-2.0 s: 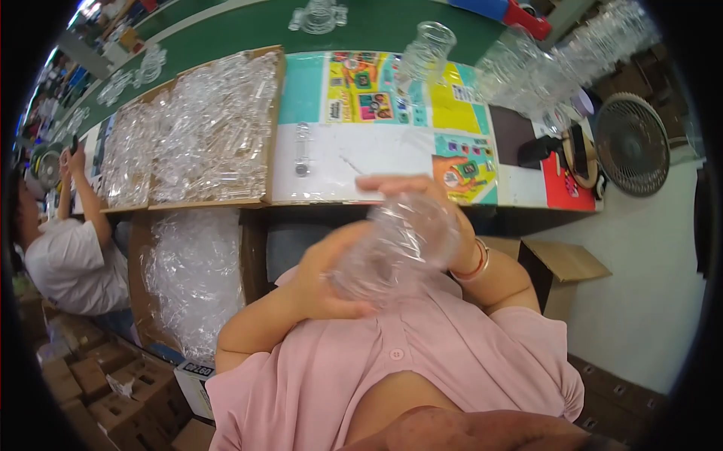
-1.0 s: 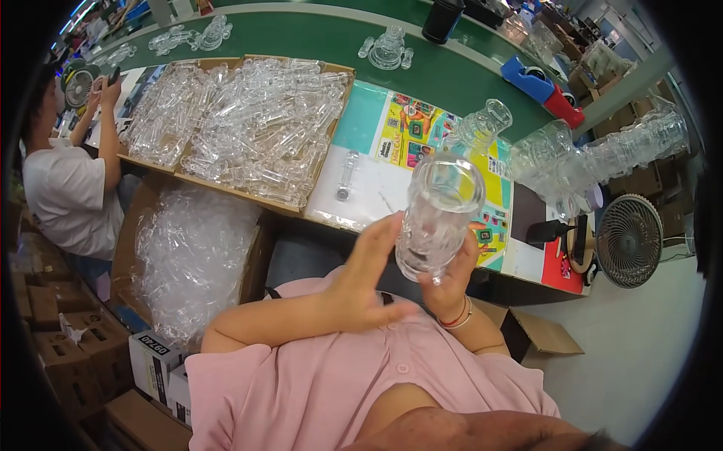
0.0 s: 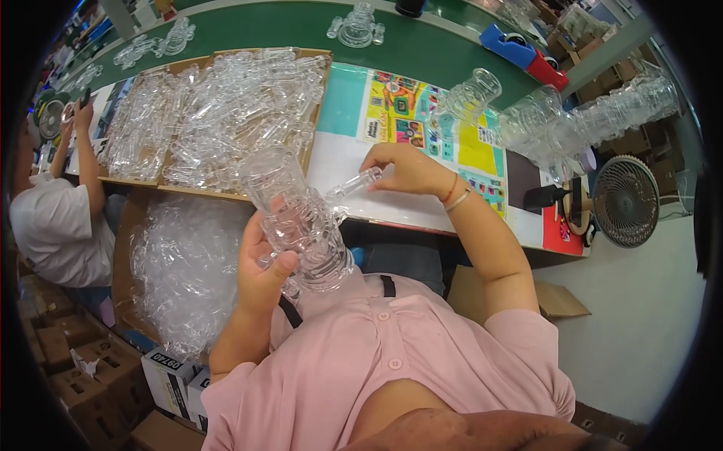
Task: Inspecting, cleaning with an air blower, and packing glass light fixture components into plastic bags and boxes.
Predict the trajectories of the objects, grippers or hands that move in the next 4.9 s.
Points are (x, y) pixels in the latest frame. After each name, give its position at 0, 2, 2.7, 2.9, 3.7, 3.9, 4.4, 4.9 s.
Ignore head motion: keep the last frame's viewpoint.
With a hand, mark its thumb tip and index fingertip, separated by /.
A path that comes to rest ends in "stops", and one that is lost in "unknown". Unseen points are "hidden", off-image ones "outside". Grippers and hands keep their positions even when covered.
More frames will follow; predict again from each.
clear nutcracker figure body: (298, 222) (429, 208) (443, 237) (437, 235) (439, 341) (445, 347) (445, 354) (455, 338)
clear figure arm piece: (355, 185) (463, 247) (481, 261) (476, 267) hidden hidden hidden hidden
left hand: (291, 257)/(279, 199) (427, 242)/(411, 189) (407, 272)/(419, 197) (413, 274)/(412, 200) (418, 376)/(461, 311) (428, 388)/(479, 308) (430, 384)/(483, 313) (435, 351)/(457, 288)
right hand: (376, 191)/(366, 175) (464, 177)/(428, 178) (486, 178)/(443, 205) (478, 175)/(439, 201) (505, 338)/(451, 334) (500, 344)/(443, 339) (505, 335)/(431, 348) (475, 301)/(420, 310)

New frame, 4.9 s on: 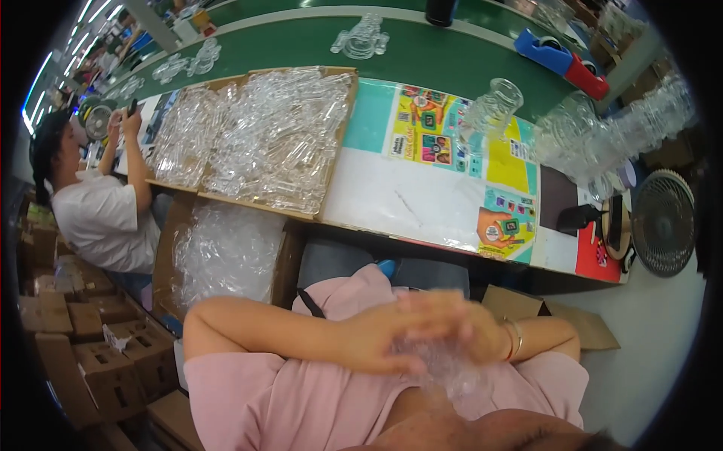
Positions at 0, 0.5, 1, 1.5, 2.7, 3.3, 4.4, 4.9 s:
clear nutcracker figure body: (443, 361) (375, 251) (373, 259) (407, 325) (397, 216) (405, 218) (376, 50) (479, 57)
clear figure arm piece: hidden (438, 249) (441, 268) (435, 257) hidden (478, 247) (423, 64) (503, 71)
left hand: (419, 370)/(455, 310) (338, 246)/(384, 227) (311, 237)/(368, 225) (393, 347)/(400, 272) (438, 213)/(407, 191) (379, 201)/(399, 186) (372, 59)/(367, 60) (467, 66)/(461, 59)
right hand: (466, 326)/(414, 328) (442, 261)/(437, 235) (442, 275)/(442, 250) (442, 275)/(445, 254) (456, 238)/(456, 226) (457, 256)/(462, 226) (449, 233)/(453, 219) (447, 233)/(451, 219)

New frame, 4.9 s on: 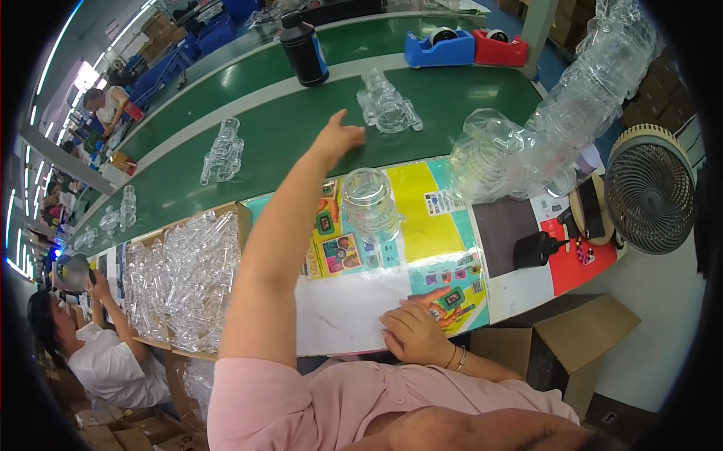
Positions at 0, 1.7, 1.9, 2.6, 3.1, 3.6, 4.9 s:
black glue bottle: (535, 249) (535, 249) (535, 249) (512, 283) (418, 364) (471, 347) outside
clear figure arm piece: hidden hidden hidden (300, 361) (293, 360) (302, 378) (319, 417)
left hand: (358, 125)/(353, 117) (129, 305)/(123, 299) (155, 336)/(151, 317) (285, 366)/(278, 348) (293, 370)/(277, 351) (304, 387)/(286, 368) (331, 423)/(300, 424)
right hand: (388, 333)/(385, 320) (513, 299)/(541, 285) (544, 250)/(562, 224) (492, 289)/(515, 266) (426, 361)/(447, 331) (521, 342)/(499, 309) outside/(386, 441)

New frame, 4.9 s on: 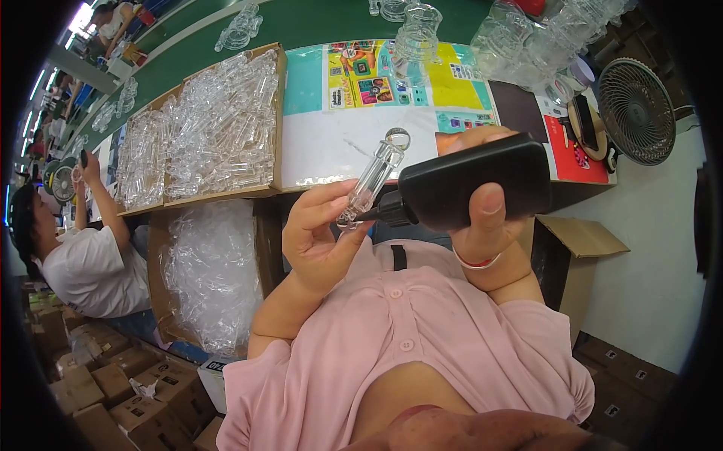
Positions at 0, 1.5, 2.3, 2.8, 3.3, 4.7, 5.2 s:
black glue bottle: (469, 184) (468, 272) (465, 140) (457, 138) (452, 141) (482, 157) (481, 191)
clear figure arm piece: (374, 178) (357, 217) (369, 207) (339, 78) (349, 98) stops
left hand: (369, 226)/(342, 202) (367, 233)/(361, 192) (373, 221)/(358, 186) (351, 86)/(334, 76) (282, 141)/(273, 120) (381, 208)/(370, 177) (383, 222)/(368, 189)
right hand: (480, 190)/(480, 145) (457, 319)/(518, 270) (494, 120)/(458, 115) (468, 121)/(450, 126) (463, 121)/(443, 126) (518, 147)/(477, 130) (496, 230)/(496, 165)

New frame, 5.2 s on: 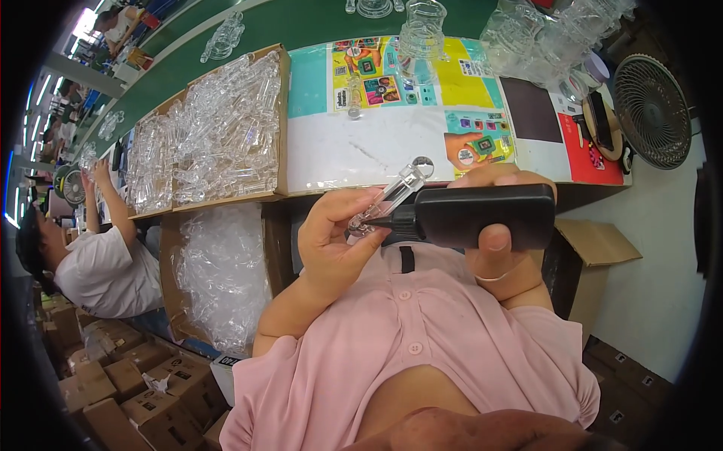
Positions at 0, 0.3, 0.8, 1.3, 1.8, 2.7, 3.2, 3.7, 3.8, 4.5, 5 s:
black glue bottle: (480, 216) (476, 215) (474, 197) (465, 242) (471, 267) (443, 297) (485, 173) (551, 115) (558, 114) (561, 121) (561, 121)
clear figure arm piece: (390, 196) (388, 196) (388, 199) (374, 196) (385, 220) (369, 212) (371, 207) (382, 191) (386, 189) (409, 184) (487, 154)
left hand: (386, 232)/(369, 200) (385, 229)/(368, 202) (381, 229)/(370, 206) (367, 222)/(368, 197) (377, 238)/(361, 198) (371, 232)/(348, 207) (377, 223)/(354, 199) (379, 204)/(369, 178) (384, 200)/(373, 174) (405, 176)/(396, 166) (429, 103)/(402, 71)
right hand: (496, 255)/(502, 178) (481, 229)/(497, 174) (485, 200)/(476, 166) (444, 266)/(488, 213) (457, 301)/(499, 245) (433, 301)/(478, 301) (515, 164)/(485, 143) (555, 115)/(543, 108) (561, 118)/(551, 110) (565, 139)/(535, 113) (514, 143)/(496, 124)

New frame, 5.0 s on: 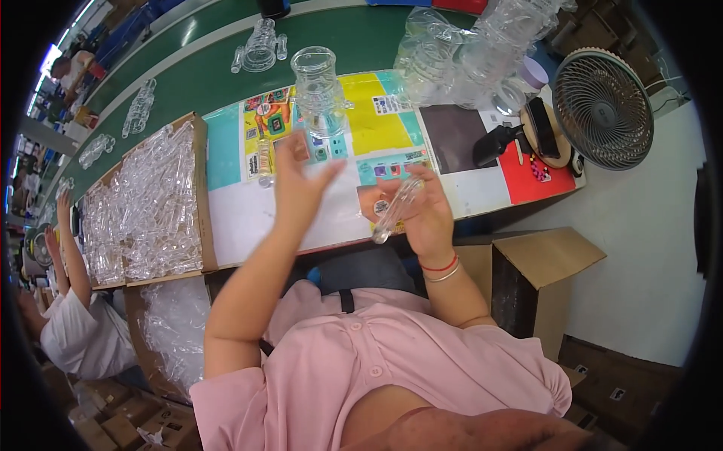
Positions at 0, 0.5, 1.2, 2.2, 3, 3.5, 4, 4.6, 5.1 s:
clear figure arm piece: (264, 165) (264, 165) (264, 165) (264, 165) (264, 165) (264, 165) (264, 165) (275, 174) (242, 292)
clear figure arm piece: (398, 209) (400, 219) (343, 274) hidden (280, 281) (252, 238) (243, 317) (223, 320) (192, 348)
clear nutcracker figure body: (319, 94) (330, 169) (280, 252) (295, 271) (220, 298) (225, 290) (223, 277) (198, 280) (162, 312)
left hand: (334, 160)/(301, 132) (338, 201)/(311, 161) (320, 318)/(268, 240) (309, 319)/(275, 253) (272, 347)/(244, 267) (286, 344)/(260, 287) (224, 298)/(233, 246) (217, 300)/(204, 259) (173, 332)/(179, 277)
right hand: (426, 192)/(406, 171) (425, 192)/(403, 175) (355, 276)/(349, 241) (316, 225)/(290, 229) (295, 289)/(267, 274) (285, 326)/(273, 277) (289, 274)/(289, 267) (265, 181)/(269, 150) (234, 295)/(217, 259)

